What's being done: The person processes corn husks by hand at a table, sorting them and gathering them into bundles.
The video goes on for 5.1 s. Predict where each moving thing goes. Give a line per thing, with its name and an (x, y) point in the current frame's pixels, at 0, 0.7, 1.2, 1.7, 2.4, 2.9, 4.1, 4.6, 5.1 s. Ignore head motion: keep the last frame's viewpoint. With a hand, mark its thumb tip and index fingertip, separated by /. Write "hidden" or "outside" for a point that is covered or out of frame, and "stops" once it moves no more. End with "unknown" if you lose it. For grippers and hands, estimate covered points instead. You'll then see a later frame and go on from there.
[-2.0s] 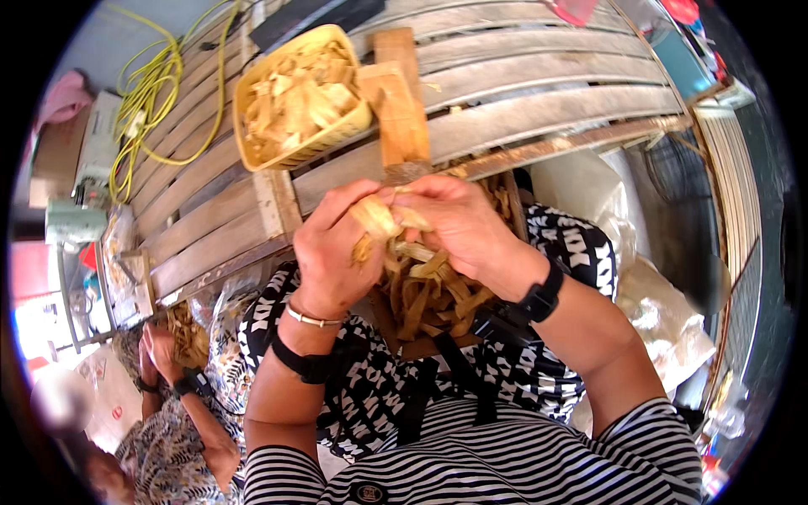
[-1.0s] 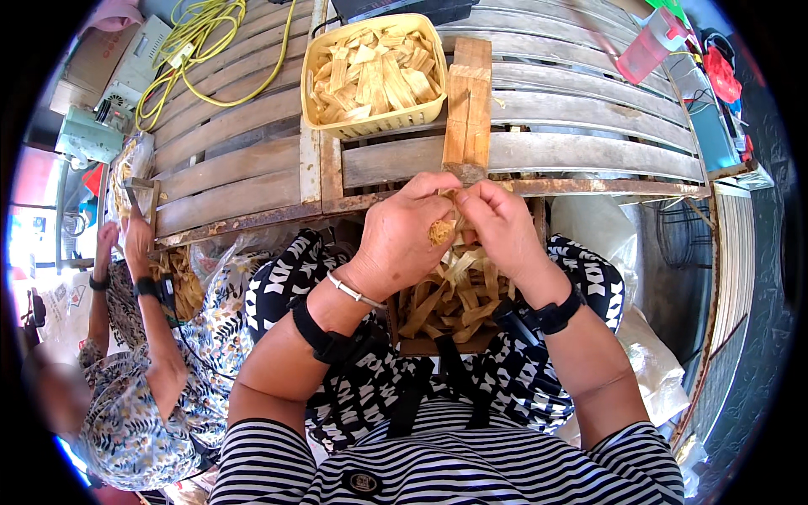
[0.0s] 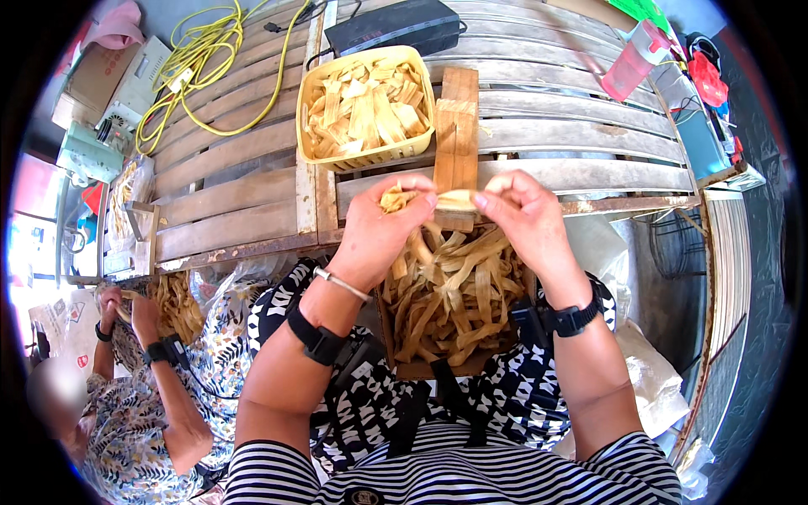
bundle of knotted pale yellow husks: (398, 208) (413, 247) (438, 272) (424, 252) (369, 260) (394, 247) hidden hidden hidden
pale yellow husk strip: (456, 199) (435, 254) (459, 252) (445, 242) (435, 244) (447, 230) (444, 220) (442, 226) (416, 270)
left hand: (435, 198)/(432, 190) (443, 246)/(451, 252) (446, 262)/(478, 235) (430, 247)/(442, 233) (388, 224)/(399, 218) (425, 222)/(422, 217) (419, 217)/(428, 224) (265, 266)/(311, 239) (419, 301)/(423, 287)
right hand: (479, 197)/(485, 199) (451, 236)/(438, 230) (453, 236)/(456, 257) (456, 230)/(453, 237) (481, 228)/(479, 261) (469, 223)/(475, 233) (464, 210)/(475, 209) (466, 220)/(460, 223) (417, 291)/(428, 289)

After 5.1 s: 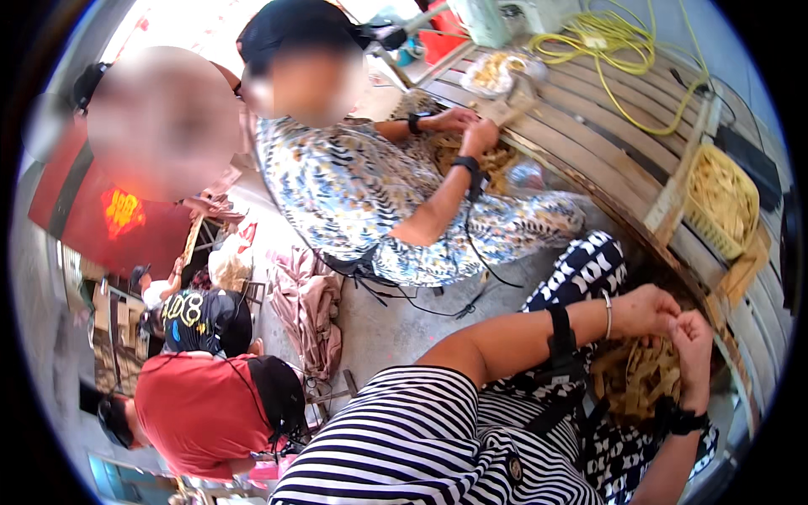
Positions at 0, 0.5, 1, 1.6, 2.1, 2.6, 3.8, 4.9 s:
pale yellow husk strip: (683, 310) (651, 319) (695, 311) (708, 308) (675, 322) (654, 353) (704, 303) (752, 296)
left hand: (672, 327)/(674, 324) (650, 303)/(656, 298) (632, 247)/(662, 277) (493, 219)/(547, 222) (557, 228)/(589, 228) (669, 346)/(676, 358) (703, 313)/(706, 309) (743, 312)/(744, 312)
right hand: (671, 322)/(675, 328) (664, 322)/(667, 324) (703, 315)/(695, 319) (709, 312)/(703, 323) (685, 324)/(683, 328) (664, 349)/(669, 353) (713, 304)/(709, 318) (753, 297)/(748, 290)

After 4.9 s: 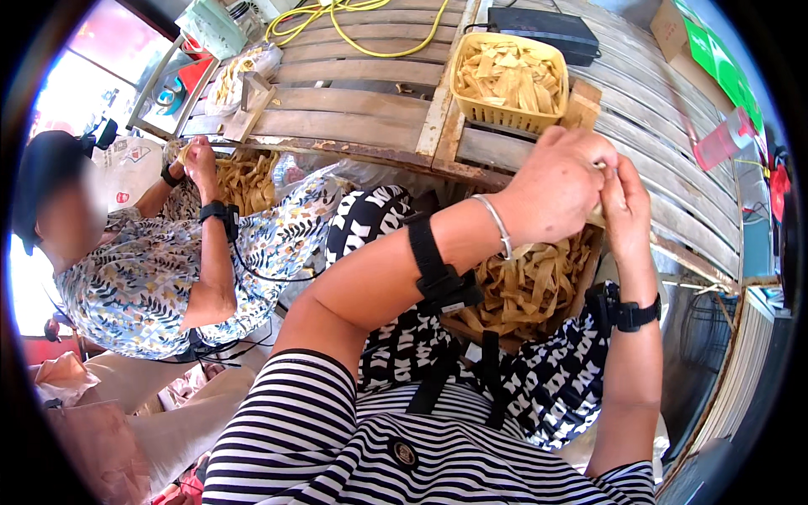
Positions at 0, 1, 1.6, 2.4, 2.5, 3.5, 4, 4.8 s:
pale yellow husk strip: (600, 167) (546, 171) (553, 177) (543, 186) (549, 195) (557, 195) (542, 189) (551, 164)
left hand: (594, 190)/(597, 188) (569, 197)/(572, 192) (551, 169)/(545, 161) (561, 197)/(560, 215) (565, 206)/(560, 226) (547, 200)/(557, 190) (543, 162)/(549, 166) (549, 157)/(548, 156)
right hand: (603, 166)/(591, 160) (573, 205)/(565, 218) (586, 195)/(585, 195) (556, 215)/(567, 222) (555, 222)/(567, 228) (574, 195)/(569, 197) (567, 201)/(550, 241) (577, 174)/(587, 179)

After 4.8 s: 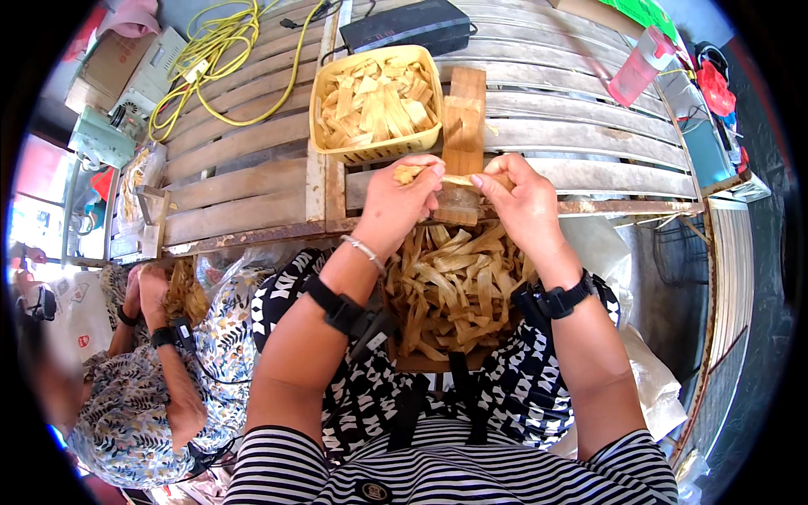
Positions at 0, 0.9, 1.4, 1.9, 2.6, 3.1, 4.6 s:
pale yellow husk strip: (448, 179) (448, 233) (464, 278) (449, 225) (432, 217) (431, 220) (455, 247)
left hand: (442, 174)/(443, 171) (458, 226)/(466, 235) (487, 297)/(493, 296) (456, 226)/(453, 210) (420, 194)/(431, 191) (435, 205)/(430, 206) (452, 252)/(471, 226)
right hand: (480, 179)/(494, 179) (461, 213)/(461, 204) (469, 211)/(467, 226) (464, 218)/(455, 215) (478, 219)/(465, 257) (480, 221)/(479, 241) (459, 231)/(462, 255)

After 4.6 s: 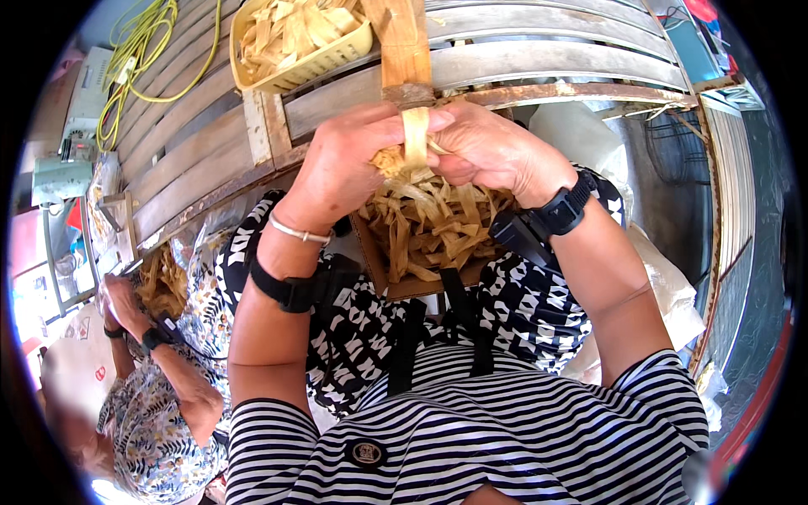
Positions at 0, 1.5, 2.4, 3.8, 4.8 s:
pale yellow husk strip: (412, 145) (375, 126) (363, 113) (400, 93) hidden
left hand: (411, 152)/(426, 118) (375, 109)/(377, 101) (377, 99)/(374, 91) (371, 82)/(383, 80) (347, 66)/(357, 62)
right hand: (410, 125)/(421, 152) (415, 122)/(423, 165) (431, 94)/(441, 123) (412, 86)/(408, 86) (437, 233)/(442, 236)

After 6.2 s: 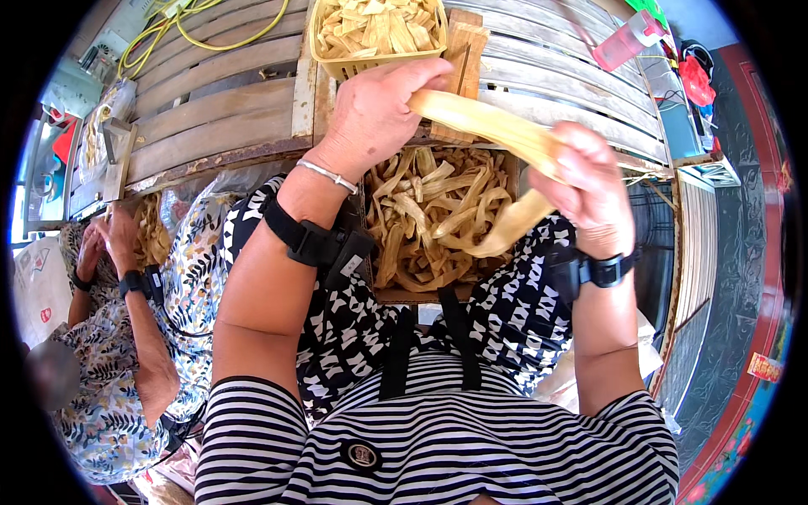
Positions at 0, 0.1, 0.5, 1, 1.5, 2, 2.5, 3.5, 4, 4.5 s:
long pale yellow husk strip: (505, 129) (536, 121) (466, 160) (475, 141) (503, 213) (476, 172) (449, 164) (450, 132) (431, 99) (488, 200)
left hand: (408, 90)/(440, 66) (396, 82)/(431, 58) (456, 130)/(465, 118) (465, 152)/(459, 128) (518, 238)/(519, 239) (481, 165)/(483, 154) (450, 159)/(449, 156) (439, 117)/(430, 115) (430, 90)/(418, 97) (520, 216)/(504, 229)
right hand: (571, 149)/(553, 152) (636, 171)/(613, 171) (466, 132)/(452, 118) (468, 143)/(468, 143) (487, 152)/(500, 169) (455, 157)/(448, 161) (449, 162)/(455, 167) (479, 134)/(479, 150) (481, 97)/(492, 101) (492, 133)/(498, 152)

